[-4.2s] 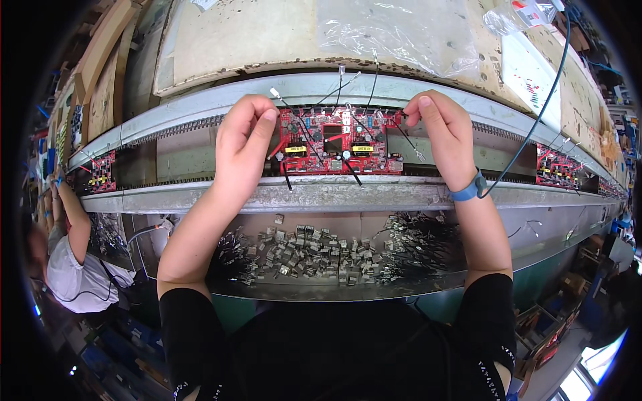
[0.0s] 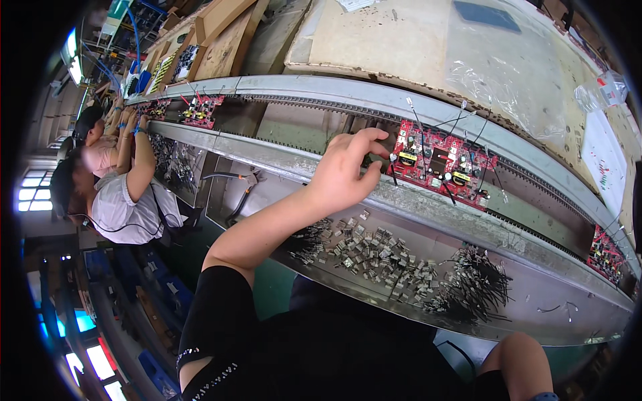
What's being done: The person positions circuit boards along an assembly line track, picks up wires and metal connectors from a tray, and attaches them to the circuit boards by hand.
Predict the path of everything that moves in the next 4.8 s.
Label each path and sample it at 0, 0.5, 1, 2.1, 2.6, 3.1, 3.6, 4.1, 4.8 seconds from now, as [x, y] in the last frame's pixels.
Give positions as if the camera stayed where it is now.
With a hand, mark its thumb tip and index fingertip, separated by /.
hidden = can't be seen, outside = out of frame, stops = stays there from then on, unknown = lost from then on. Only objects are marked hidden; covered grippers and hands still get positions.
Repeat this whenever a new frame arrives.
red circuit board with black wires: [441, 163] [443, 164] [466, 174] [450, 168] [560, 228] [579, 237] stops
left hand: [374, 164]/[382, 135] [370, 165]/[382, 136] [383, 198]/[416, 158] [392, 188]/[404, 145] [393, 187]/[406, 146] [148, 257]/[58, 99] unknown

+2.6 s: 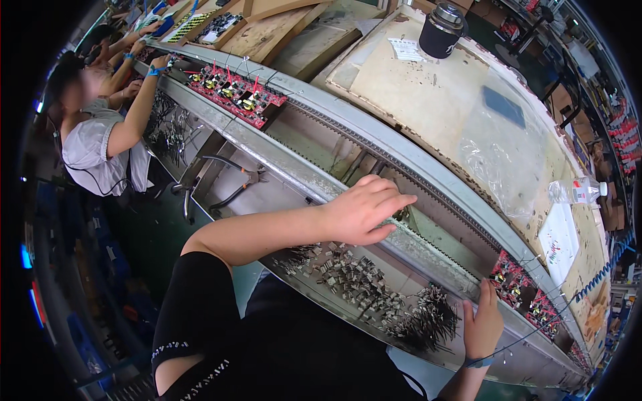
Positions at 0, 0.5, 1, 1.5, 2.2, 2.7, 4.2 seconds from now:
red circuit board with black wires: [514, 283] [524, 292] stops
left hand: [390, 225]/[413, 196] [321, 266]/[380, 2] [374, 304]/outside unknown
right hand: [466, 304]/[484, 279] [488, 309]/[503, 294] [490, 302]/[501, 290] stops

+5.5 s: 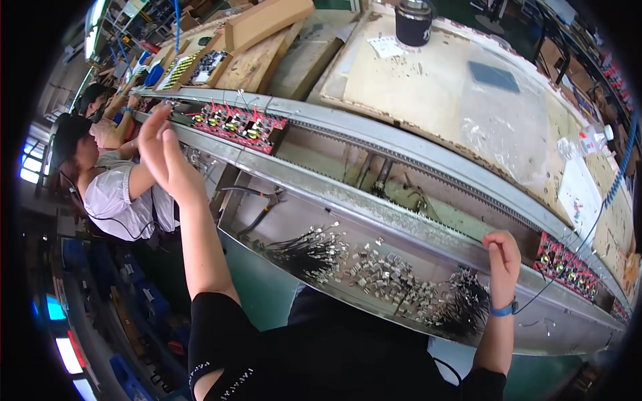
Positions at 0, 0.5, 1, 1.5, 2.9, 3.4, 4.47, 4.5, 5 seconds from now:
red circuit board with red and black wires: [259, 130] [259, 130] [264, 133] [350, 158] [443, 200] stops
red circuit board with red and black wires: [217, 119] [220, 122] [231, 128] [289, 143] [354, 162] stops
left hand: [166, 132]/[158, 114] [200, 119]/[197, 116] [208, 114]/[209, 116] [270, 130]/[268, 132] [352, 165]/[341, 161] [352, 163]/[347, 156] [377, 264]/[384, 258] [377, 264]/[384, 258] [379, 262]/[389, 254]
right hand: [492, 245]/[488, 242] [482, 239]/[479, 235] [480, 240]/[477, 238] [479, 239]/[477, 237] [471, 235]/[478, 220] [478, 238]/[482, 224] [403, 278]/[406, 271] stops

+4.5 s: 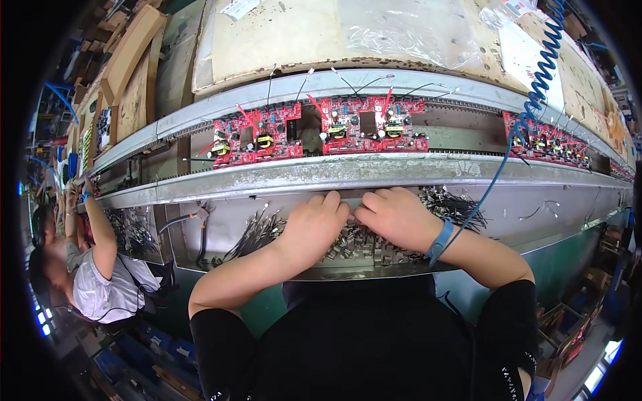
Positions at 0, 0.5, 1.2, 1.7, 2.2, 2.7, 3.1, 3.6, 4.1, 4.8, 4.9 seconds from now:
small silver metal connector: hidden hidden hidden [361, 225] [360, 226] [364, 231] [426, 150] [425, 148] [422, 146] stops
left hand: [333, 223]/[336, 213] [332, 220]/[338, 208] [352, 230]/[351, 220] [355, 231]/[355, 219] [357, 232]/[356, 225] [360, 235]/[360, 236] [359, 238]/[361, 237] [357, 241]/[365, 237] [354, 239]/[371, 232] [367, 247]/[371, 235] [368, 250]/[372, 237]
right hand: [367, 224]/[367, 216] [372, 224]/[370, 216] [369, 228]/[365, 221] [367, 227]/[361, 221] [367, 228]/[363, 222] [369, 237]/[366, 227] [430, 161]/[427, 148] [434, 154]/[433, 146] [437, 156]/[431, 149] [378, 248]/[369, 238] [377, 250]/[369, 239]

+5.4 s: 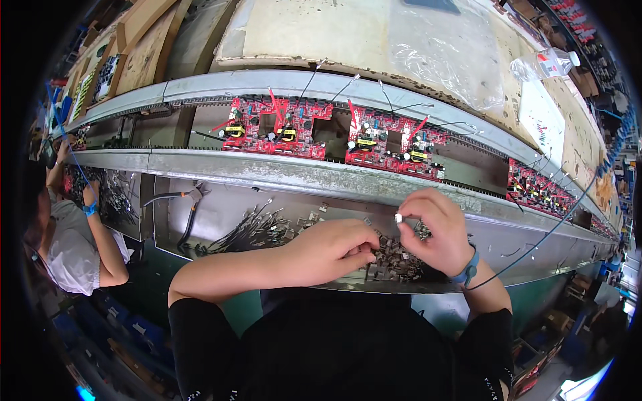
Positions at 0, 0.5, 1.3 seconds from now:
small silver metal connector: [398, 218] [391, 164] [392, 165]
right hand: [403, 228]/[404, 217] [395, 172]/[395, 166] [398, 168]/[401, 165]

